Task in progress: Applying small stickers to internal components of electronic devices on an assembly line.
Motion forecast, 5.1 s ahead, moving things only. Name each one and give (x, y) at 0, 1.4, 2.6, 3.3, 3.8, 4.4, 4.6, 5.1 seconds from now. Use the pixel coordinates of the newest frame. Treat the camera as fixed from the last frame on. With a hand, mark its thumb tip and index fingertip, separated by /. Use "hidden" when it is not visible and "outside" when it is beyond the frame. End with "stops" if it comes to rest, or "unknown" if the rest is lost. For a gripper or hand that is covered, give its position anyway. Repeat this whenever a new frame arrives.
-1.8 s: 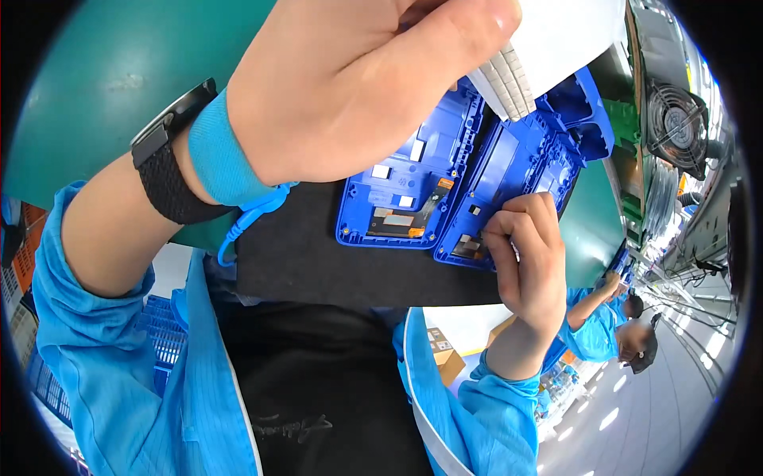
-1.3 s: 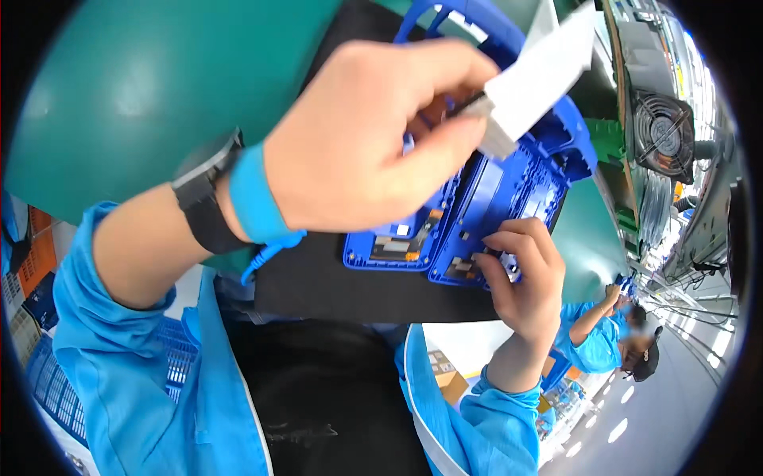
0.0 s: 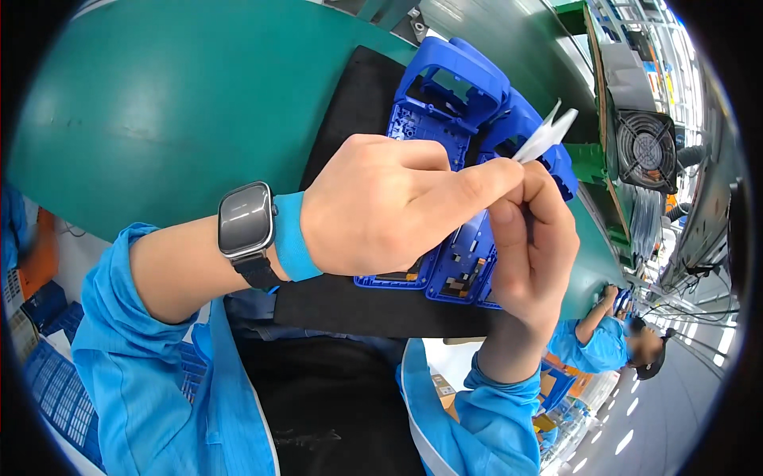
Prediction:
white backing sheet with grey foam stickers: (536, 140) (523, 150) (484, 76) (485, 80) (486, 88) (486, 86) (491, 85) (497, 86)
left hand: (446, 205)/(504, 162) (464, 193)/(494, 149) (451, 80)/(452, 50) (455, 84)/(451, 62) (458, 90)/(454, 64) (455, 88)/(454, 67) (457, 87)/(453, 66) (462, 91)/(454, 70)
right hand: (489, 198)/(500, 203) (486, 185)/(504, 182) (411, 234)/(412, 226) (415, 234)/(413, 227) (427, 241)/(429, 230) (431, 255)/(430, 244) (433, 253)/(430, 243) (436, 251)/(437, 238)

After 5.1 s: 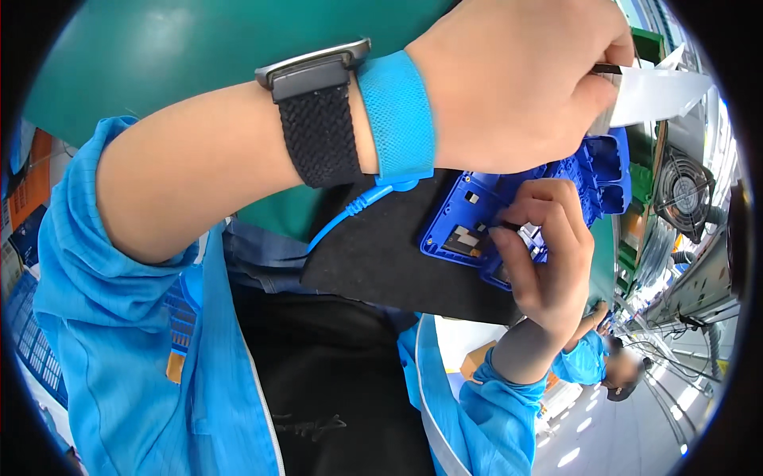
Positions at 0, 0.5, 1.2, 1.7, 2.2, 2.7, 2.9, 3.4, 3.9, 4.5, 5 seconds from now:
white backing sheet with grey foam stickers: (651, 95) (486, 1) (540, 309) (552, 313) (593, 152) (583, 151) (575, 175) (557, 162) (576, 134) (573, 139) (574, 145)
black foam tray with three blue casings: (501, 190) (501, 190) (532, 247) (580, 285) (574, 272) (618, 291) stops
left hand: (617, 80)/(610, 55) (405, 21)/(416, 12) (508, 315)/(515, 302) (544, 305)/(537, 302) (565, 151)/(557, 136) (540, 145)/(536, 131) (549, 161)/(545, 144) (537, 193)/(542, 150) (547, 158)/(549, 112) (542, 155)/(555, 107) (546, 160)/(556, 117)
right hand: (494, 228)/(505, 215) (568, 268)/(575, 261) (550, 289)/(553, 281) (501, 300)/(519, 293) (545, 324)/(552, 315) (554, 256)/(572, 253) (536, 219)/(550, 217) (517, 211)/(526, 211) (532, 237)/(542, 242) (548, 227)/(551, 226) (548, 227)/(550, 224)

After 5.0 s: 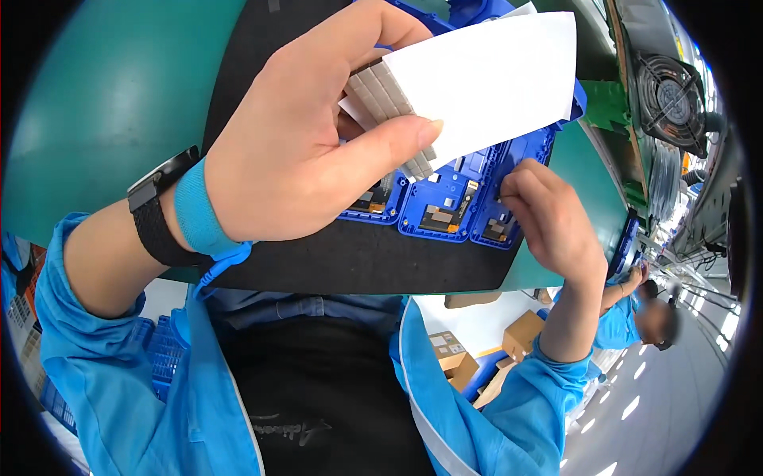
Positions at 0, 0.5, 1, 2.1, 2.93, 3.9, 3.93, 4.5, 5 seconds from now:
white backing sheet with grey foam stickers: (467, 90) (472, 93) (473, 97) (475, 93) (473, 96) (497, 86) (496, 86) (463, 31) (421, 15)
left hand: (430, 129)/(428, 65) (436, 136)/(432, 70) (435, 134)/(433, 72) (436, 132)/(435, 73) (443, 131)/(444, 71) (452, 130)/(441, 79) (453, 131)/(441, 80) (432, 64)/(422, 31) (420, 69)/(416, 7)
right hand: (514, 199)/(513, 195) (513, 198)/(517, 193) (523, 203)/(524, 202) (520, 220)/(523, 217) (521, 222)/(525, 218) (458, 169)/(473, 163) (457, 168)/(471, 161) (478, 192)/(488, 191) (461, 180)/(461, 175)

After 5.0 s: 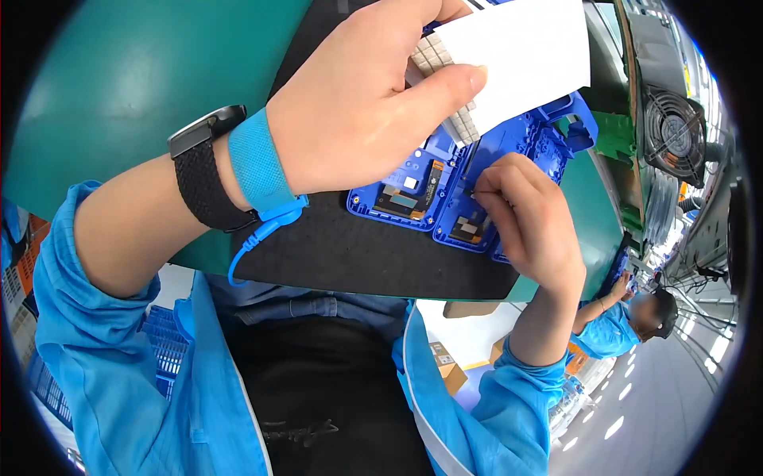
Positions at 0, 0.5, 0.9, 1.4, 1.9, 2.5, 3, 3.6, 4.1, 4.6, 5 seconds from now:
white backing sheet with grey foam stickers: (510, 62) (501, 64) (502, 69) (503, 69) (505, 75) (542, 86) (541, 87) outside stops
left hand: (501, 105)/(507, 54) (496, 108)/(501, 57) (501, 115)/(504, 65) (493, 112)/(496, 60) (502, 106)/(508, 55) (518, 112)/(511, 83) (515, 121)/(506, 105) outside outside outside outside

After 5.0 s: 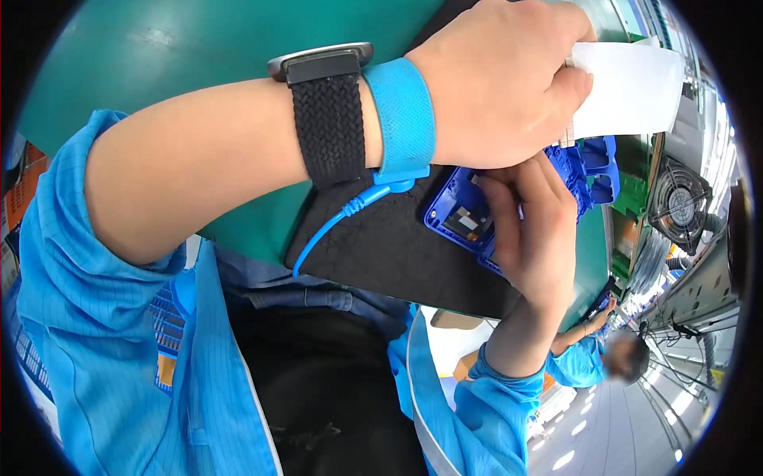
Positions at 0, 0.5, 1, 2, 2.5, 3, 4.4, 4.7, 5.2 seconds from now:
white backing sheet with grey foam stickers: (622, 89) (620, 88) (618, 92) (452, 227) (438, 277) outside hidden hidden hidden
black foam tray with three blue casings: (491, 178) (491, 178) (491, 178) (466, 198) (502, 248) (548, 269) (595, 315) stops
left hand: (595, 72)/(586, 63) (592, 64)/(578, 55) (595, 70)/(583, 58) (409, 242)/(416, 219) (388, 303)/(405, 279) (188, 15)/(188, 8) unknown
right hand: (489, 185)/(498, 182) (487, 211)/(494, 205) (485, 211)/(494, 203) (349, 291)/(360, 270) (494, 327)/(492, 306) (536, 325)/(532, 311) (527, 233)/(530, 233) (526, 231)/(526, 232) (311, 172)/(314, 149)

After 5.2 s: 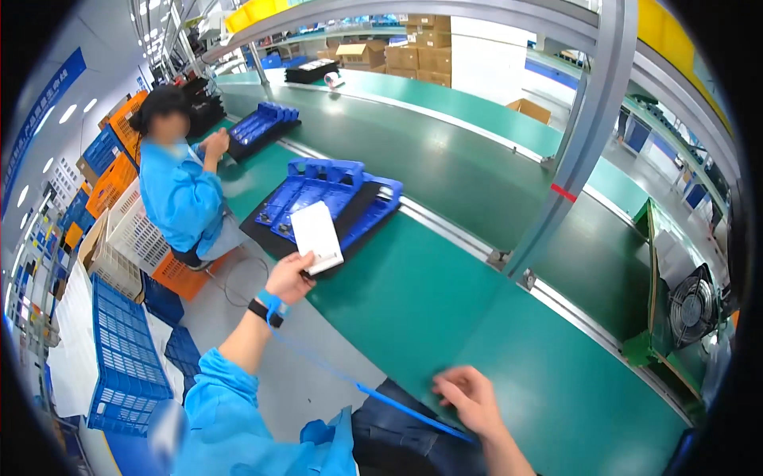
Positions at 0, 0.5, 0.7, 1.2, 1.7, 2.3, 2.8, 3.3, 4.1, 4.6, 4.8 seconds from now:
white backing sheet with grey foam stickers: (316, 237) (433, 420) outside (535, 336) (562, 362) (560, 358) (559, 357) (558, 356) (552, 350) stops
stacked black foam trays with blue casings: (320, 214) (412, 329) (456, 363) (525, 400) (512, 392) stops
left hand: (309, 250)/(314, 252) (414, 432)/(421, 428) (411, 471)/(420, 467) (508, 353)/(511, 348) (529, 372)/(535, 368) (530, 377)/(539, 367) (530, 379)/(538, 371) (533, 364)/(538, 358) (533, 336)/(538, 329) (536, 339)/(540, 332) (536, 342)/(541, 334)
right hand: (447, 383)/(448, 376) (467, 371)/(489, 353) (515, 410)/(537, 386) (584, 434)/(599, 421) (567, 408)/(575, 402) (530, 389)/(538, 380) (535, 386)/(539, 383) (555, 397)/(558, 397) (544, 440)/(548, 433) stops

